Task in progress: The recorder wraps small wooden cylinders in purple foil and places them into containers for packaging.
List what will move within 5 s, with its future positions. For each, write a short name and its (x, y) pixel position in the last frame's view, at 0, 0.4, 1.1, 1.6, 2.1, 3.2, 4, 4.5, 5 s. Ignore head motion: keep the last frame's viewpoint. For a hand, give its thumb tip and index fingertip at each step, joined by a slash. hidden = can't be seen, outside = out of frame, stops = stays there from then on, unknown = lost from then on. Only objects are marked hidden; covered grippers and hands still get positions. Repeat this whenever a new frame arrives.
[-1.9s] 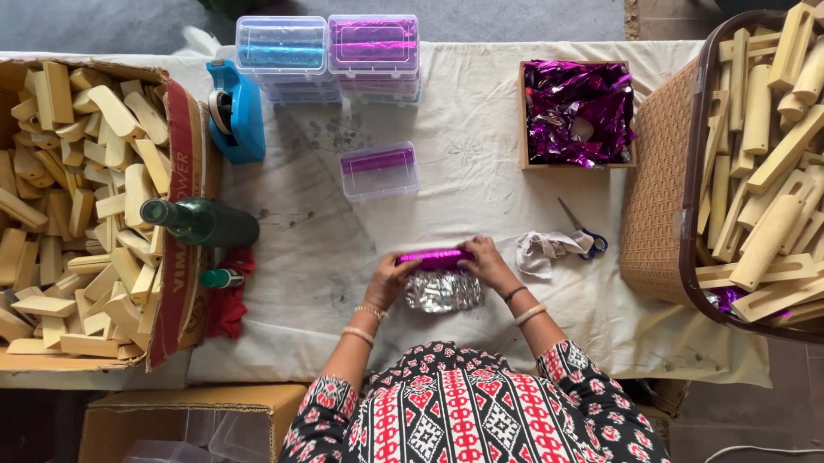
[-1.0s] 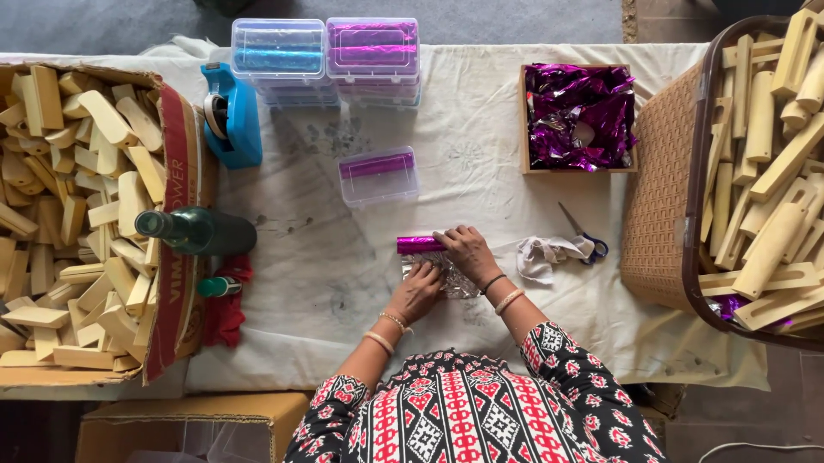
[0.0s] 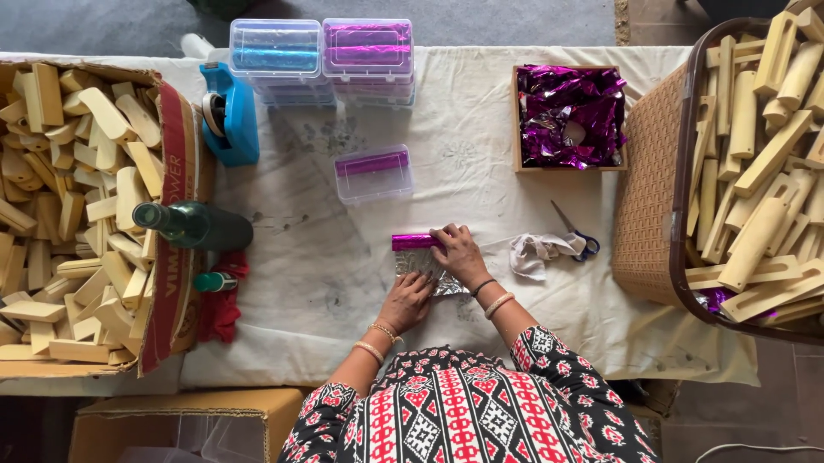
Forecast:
purple foil-wrapped cylinder: (427, 240) (427, 243) (431, 254) (429, 258) (429, 265) (426, 281) (423, 285) (434, 286) (436, 287)
left hand: (428, 301)/(434, 282) (427, 302)/(434, 283) (425, 303)/(433, 282) (425, 311)/(432, 286) (426, 317)/(431, 288) (421, 321)/(426, 298) (403, 294)/(394, 278) (420, 292)/(422, 282) (420, 282)/(420, 282)
right hand: (435, 249)/(431, 231) (439, 248)/(433, 233) (436, 258)/(434, 246) (437, 259)/(435, 248) (437, 269)/(436, 257) (445, 281)/(437, 267) (444, 288)/(435, 274) (447, 292)/(441, 277) (445, 298)/(448, 279)

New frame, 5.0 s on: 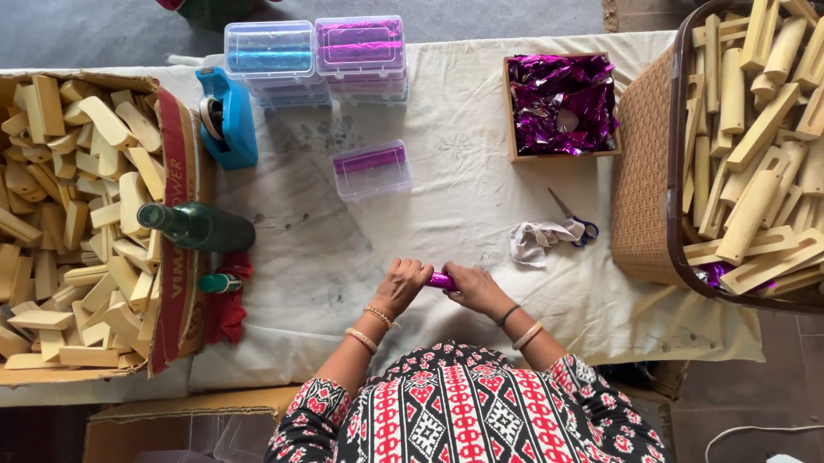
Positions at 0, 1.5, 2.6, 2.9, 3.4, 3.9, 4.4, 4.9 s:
purple foil-wrapped cylinder: (436, 279) (401, 258) (385, 172) (388, 174) (378, 173) (375, 173) (370, 178) (370, 178)
clear plastic lidded box: (372, 170) (372, 170) (364, 154) (370, 157) (373, 160) (372, 159) (367, 161) (364, 165)
left hand: (420, 275)/(420, 276) (391, 279)/(383, 264) (380, 194)/(376, 170) (383, 194)/(378, 166) (377, 191)/(372, 163) (350, 179)/(357, 167) (336, 194)/(337, 181) (356, 199)/(347, 190)
right hand: (446, 290)/(449, 271) (406, 246)/(403, 227) (395, 143)/(405, 133) (396, 168)/(402, 157) (392, 174)/(390, 157) (389, 176)/(385, 161) (401, 179)/(402, 169) (395, 184)/(397, 165)

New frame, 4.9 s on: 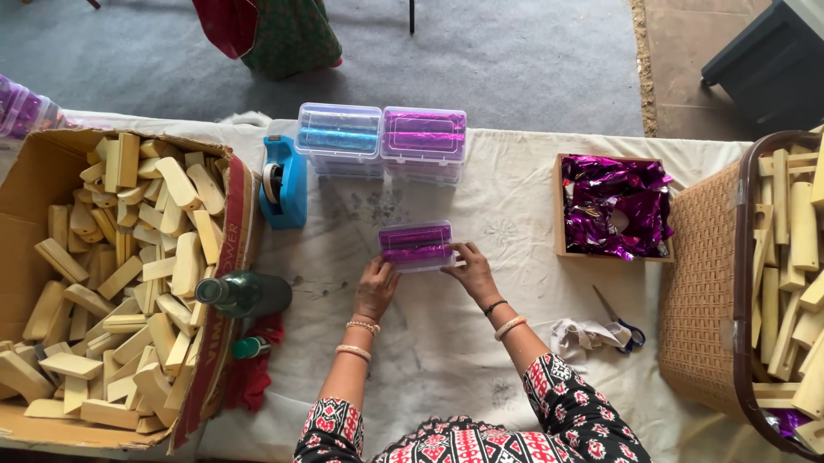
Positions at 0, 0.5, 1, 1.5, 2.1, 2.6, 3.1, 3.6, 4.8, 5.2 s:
purple foil-wrapped cylinder: (417, 253) (417, 253) (422, 258) (355, 160) (339, 131) (358, 125) stops
clear plastic lidded box: (416, 246) (417, 247) (422, 251) (357, 149) (341, 121) (359, 116) stops
left hand: (399, 272)/(392, 262) (393, 279)/(392, 272) (398, 267)/(385, 257) (309, 169)/(304, 162) (291, 127)/(290, 121) (342, 207)/(336, 202) (468, 420)/(484, 403) (451, 385)/(455, 382) (492, 329)/(489, 317) (478, 330)/(480, 322)
right hand: (442, 264)/(446, 244) (444, 274)/(445, 250) (444, 287)/(448, 263) (476, 327)/(480, 299) (476, 327)/(479, 301) (479, 326)/(481, 302) (487, 321)/(487, 304) (768, 257)/(782, 253) (568, 329)/(588, 311) (586, 336)/(584, 322)

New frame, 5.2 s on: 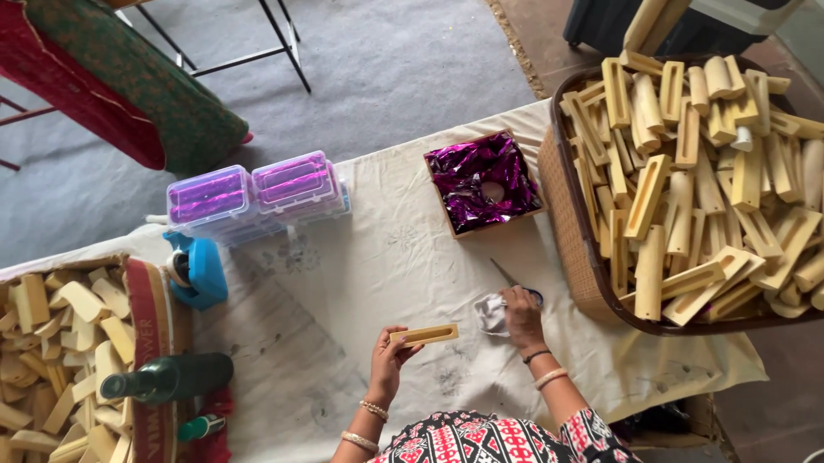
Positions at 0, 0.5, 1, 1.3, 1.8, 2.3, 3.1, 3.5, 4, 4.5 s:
white wiping cloth: (493, 314) (440, 319) (472, 309) (429, 348) (493, 330) (603, 234) (605, 239) (609, 239) (454, 333) (414, 337)
slotted wooden half-cylinder: (424, 336) (424, 334) (427, 333) (423, 351) (412, 307) (409, 296) stops
slotted wooden half-cylinder: hidden hidden hidden hidden hidden hidden (656, 204) (659, 202) (441, 311) (413, 311)
left hand: (402, 336)/(404, 328) (405, 332)/(415, 329) (399, 329)/(406, 328) (416, 336)/(419, 336) (390, 315)/(392, 313) (394, 316)/(386, 301) (389, 328)/(392, 322) (396, 330)/(398, 325) (443, 334)/(449, 310) (400, 313)/(431, 307)
right hand: (508, 304)/(500, 292) (447, 335)/(441, 328) (475, 309)/(471, 303) (427, 340)/(422, 333) (500, 316)/(498, 310) (618, 204)/(652, 201) (603, 231)/(628, 224) (613, 218)/(633, 222) (451, 323)/(456, 304) (415, 336)/(417, 307)

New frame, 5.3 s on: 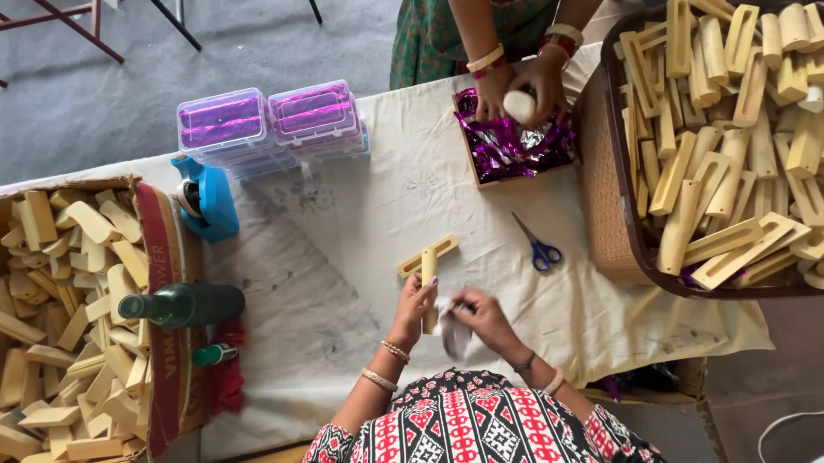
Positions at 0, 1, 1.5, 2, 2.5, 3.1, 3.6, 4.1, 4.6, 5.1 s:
white wiping cloth: (456, 329) (452, 280) (499, 297) (499, 306) (551, 250) (567, 239) hidden hidden hidden hidden
slotted wooden half-cylinder: (427, 256) (427, 256) (427, 256) (441, 247) (433, 248) (432, 258) (432, 262) (432, 258) stops
slotted wooden half-cylinder: (429, 288) (439, 277) (432, 250) (438, 247) (429, 247) (428, 256) (436, 276) stops
round stone weight: (519, 105) (519, 105) (519, 105) (519, 105) (519, 105) (519, 105) (519, 105) (513, 129) stops
left hand: (430, 278)/(433, 280) (435, 282)/(432, 288) (436, 265)/(439, 244) (436, 260)/(432, 236) (425, 268)/(416, 238) (420, 278)/(415, 257) (420, 294)/(412, 268) (452, 220)/(453, 209) (482, 141)/(491, 129) (499, 133)/(506, 122)
right hand: (448, 314)/(445, 310) (458, 278)/(457, 269) (503, 280)/(504, 263) (494, 309)/(494, 286) (549, 255)/(551, 241) (530, 236)/(535, 217) (537, 144)/(532, 138) (505, 155)/(520, 128) stops

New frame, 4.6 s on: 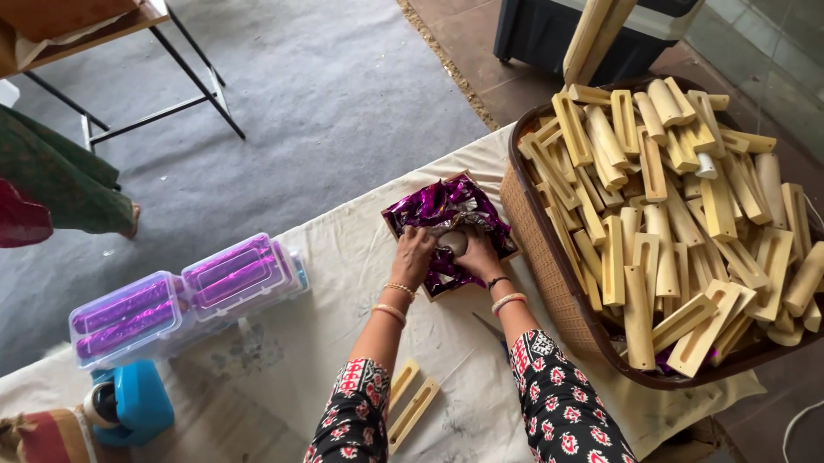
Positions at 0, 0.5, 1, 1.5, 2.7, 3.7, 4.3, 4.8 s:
purple and silver foil sheet: hidden hidden hidden (436, 220) (449, 357) (413, 405) (400, 406) (381, 407)
left hand: (426, 250)/(433, 237) (442, 246)/(446, 235) (438, 239)/(439, 230) (431, 238)/(427, 233) (429, 326)/(447, 311) (378, 417)/(380, 420) (417, 435)/(394, 405) (402, 445)/(377, 420)
right hand: (452, 256)/(458, 225) (447, 256)/(458, 224) (447, 257)/(454, 231) (453, 258)/(461, 232) (458, 256)/(458, 239) (434, 359)/(424, 356) (413, 367)/(409, 359) (413, 382)/(398, 367)

